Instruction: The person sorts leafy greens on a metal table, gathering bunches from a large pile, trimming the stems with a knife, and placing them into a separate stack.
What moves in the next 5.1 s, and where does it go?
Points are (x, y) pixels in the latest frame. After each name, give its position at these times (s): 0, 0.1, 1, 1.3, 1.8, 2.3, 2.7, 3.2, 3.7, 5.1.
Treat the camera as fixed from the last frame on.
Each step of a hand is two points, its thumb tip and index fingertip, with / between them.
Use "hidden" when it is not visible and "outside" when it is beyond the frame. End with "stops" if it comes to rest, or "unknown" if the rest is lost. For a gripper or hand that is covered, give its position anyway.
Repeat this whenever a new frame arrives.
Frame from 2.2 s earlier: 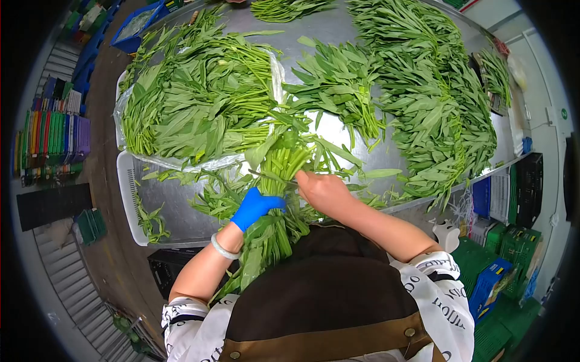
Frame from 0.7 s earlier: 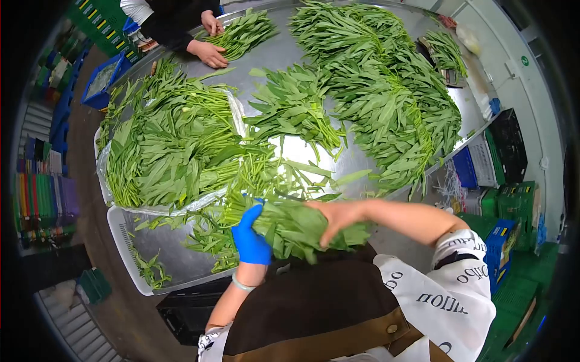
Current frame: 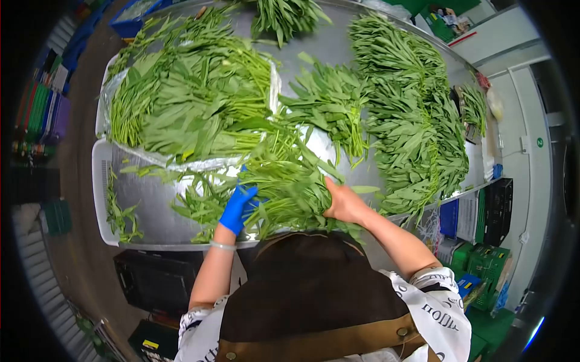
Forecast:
bunch of long-stemmed leafy greens: (288, 192) (292, 196) (299, 199) (301, 196) (304, 196) (306, 201) (305, 205) (309, 204) (326, 202) (353, 191)
left hand: (258, 200)/(256, 177) (261, 202)/(261, 183) (255, 174)/(258, 160) (269, 192)/(273, 175) (290, 201)/(295, 190) (275, 195)/(277, 183) (271, 180)/(271, 165) (282, 191)/(284, 174) (301, 194)/(316, 185) (240, 143)/(242, 134)
right hand: (327, 213)/(325, 178) (332, 208)/(327, 174) (356, 217)/(339, 183) (351, 215)/(340, 179) (347, 219)/(340, 182) (348, 225)/(345, 185) (353, 226)/(342, 194) (351, 225)/(344, 192) (346, 227)/(350, 193) (364, 230)/(356, 218)

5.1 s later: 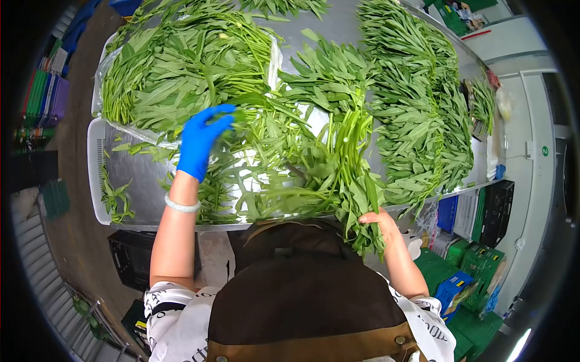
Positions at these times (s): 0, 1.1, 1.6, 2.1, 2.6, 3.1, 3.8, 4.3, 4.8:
left hand: (230, 119)/(233, 109) (256, 122)/(260, 121) (313, 163)/(307, 155) (319, 178)/(319, 167) (299, 158)/(301, 154) (244, 125)/(237, 112) (255, 164)/(261, 167) (308, 211)/(315, 196) (207, 150)/(206, 130)

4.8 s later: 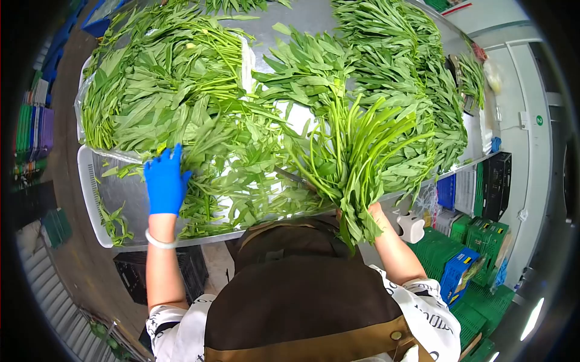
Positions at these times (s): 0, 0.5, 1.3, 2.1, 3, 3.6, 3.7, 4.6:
bunch of long-stemmed leafy greens: hidden hidden (288, 168) (263, 165) (316, 93) (255, 143) (264, 149) (305, 115)
left hand: (188, 167)/(183, 146) (304, 182)/(305, 172) (267, 177)/(277, 154) (247, 164)/(242, 116) (284, 197)/(285, 185) (269, 172)/(275, 167) (270, 190)/(269, 176) (234, 156)/(230, 148)

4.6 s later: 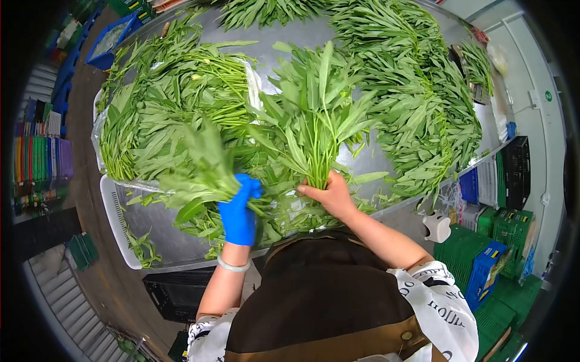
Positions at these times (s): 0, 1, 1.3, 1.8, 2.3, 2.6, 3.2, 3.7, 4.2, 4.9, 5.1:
bunch of long-stemmed leafy greens: (313, 136) (339, 128) (275, 169) (277, 166) (324, 144) (296, 156) (306, 145) (308, 139) (290, 153) (279, 170) (271, 167)
left hand: (249, 183)/(245, 176) (253, 186)/(253, 171) (279, 197)/(279, 184) (277, 201)/(275, 190) (272, 210)/(268, 178) (281, 205)/(279, 180) (270, 191)/(270, 179) (230, 179)/(222, 168) (288, 195)/(287, 184) (288, 198)/(287, 183) (273, 198)/(271, 180)
right hand: (301, 188)/(305, 182) (321, 174)/(323, 170) (287, 198)/(290, 192) (293, 193)/(295, 184) (317, 177)/(315, 165) (286, 195)/(294, 178) (294, 182)/(304, 168) (299, 192)/(305, 169) (292, 204)/(293, 184) (308, 196)/(313, 193) (366, 160)/(357, 160)

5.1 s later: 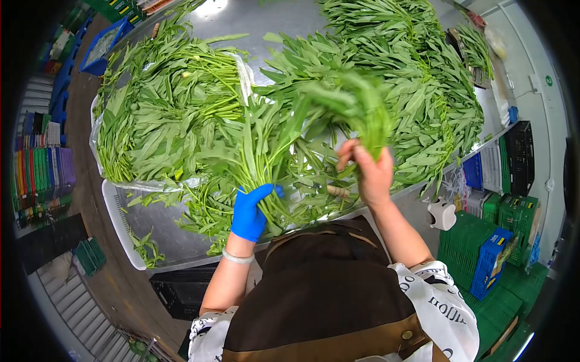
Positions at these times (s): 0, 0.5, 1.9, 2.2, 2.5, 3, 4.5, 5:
bunch of long-stemmed leafy greens: (263, 158) (275, 158) (332, 137) (337, 133) (337, 136) (333, 149) (317, 180) (441, 135)
left hand: (268, 190)/(266, 173) (287, 194)/(284, 178) (305, 186)/(308, 163) (317, 199)/(321, 178) (254, 179)/(247, 162) (156, 148)/(159, 131) (239, 178)/(240, 167) (271, 167)/(275, 162)
right hand: (360, 146)/(352, 147) (298, 178)/(297, 179) (314, 168)/(289, 162) (318, 171)/(300, 169) (323, 179)/(317, 176) (332, 178)/(324, 170) (356, 166)/(351, 144) (474, 134)/(471, 113)

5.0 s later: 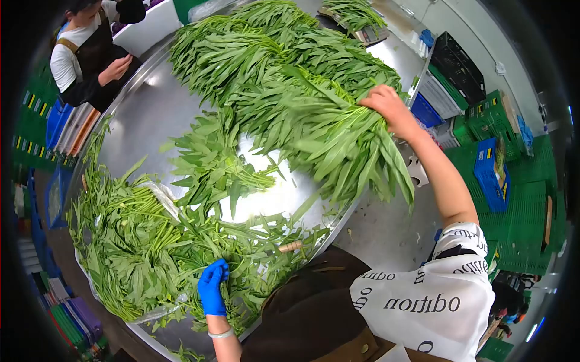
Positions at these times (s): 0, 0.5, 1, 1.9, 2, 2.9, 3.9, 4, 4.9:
bunch of long-stemmed leafy greens: (349, 140) (337, 137) (325, 143) stops
small loose bunch of leafy greens: (217, 163) (217, 163) (212, 164) (238, 196) (244, 191) stops
heap of leaf and stem trimmings: (245, 271) (245, 271) (245, 271) (175, 342) (177, 347) stops
bunch of broad-leaved greens: hidden hidden hidden hidden (164, 277) (149, 279) (164, 283) (166, 283) (179, 272)
left hand: (219, 269)/(221, 262) (229, 263)/(231, 257) (230, 241)/(200, 224) (188, 332)/(178, 327) (179, 315)/(175, 313) (202, 291)/(202, 284) (194, 284)/(195, 279) (196, 284)/(196, 279) (209, 302)/(203, 299)
right hand: (381, 117)/(362, 101) (367, 116)/(360, 102) (241, 195)/(234, 163) (253, 251)/(236, 236) (228, 262)/(208, 250) (180, 274)/(166, 263) (189, 270)/(173, 260) (195, 273)/(175, 265) (214, 278)/(213, 281)

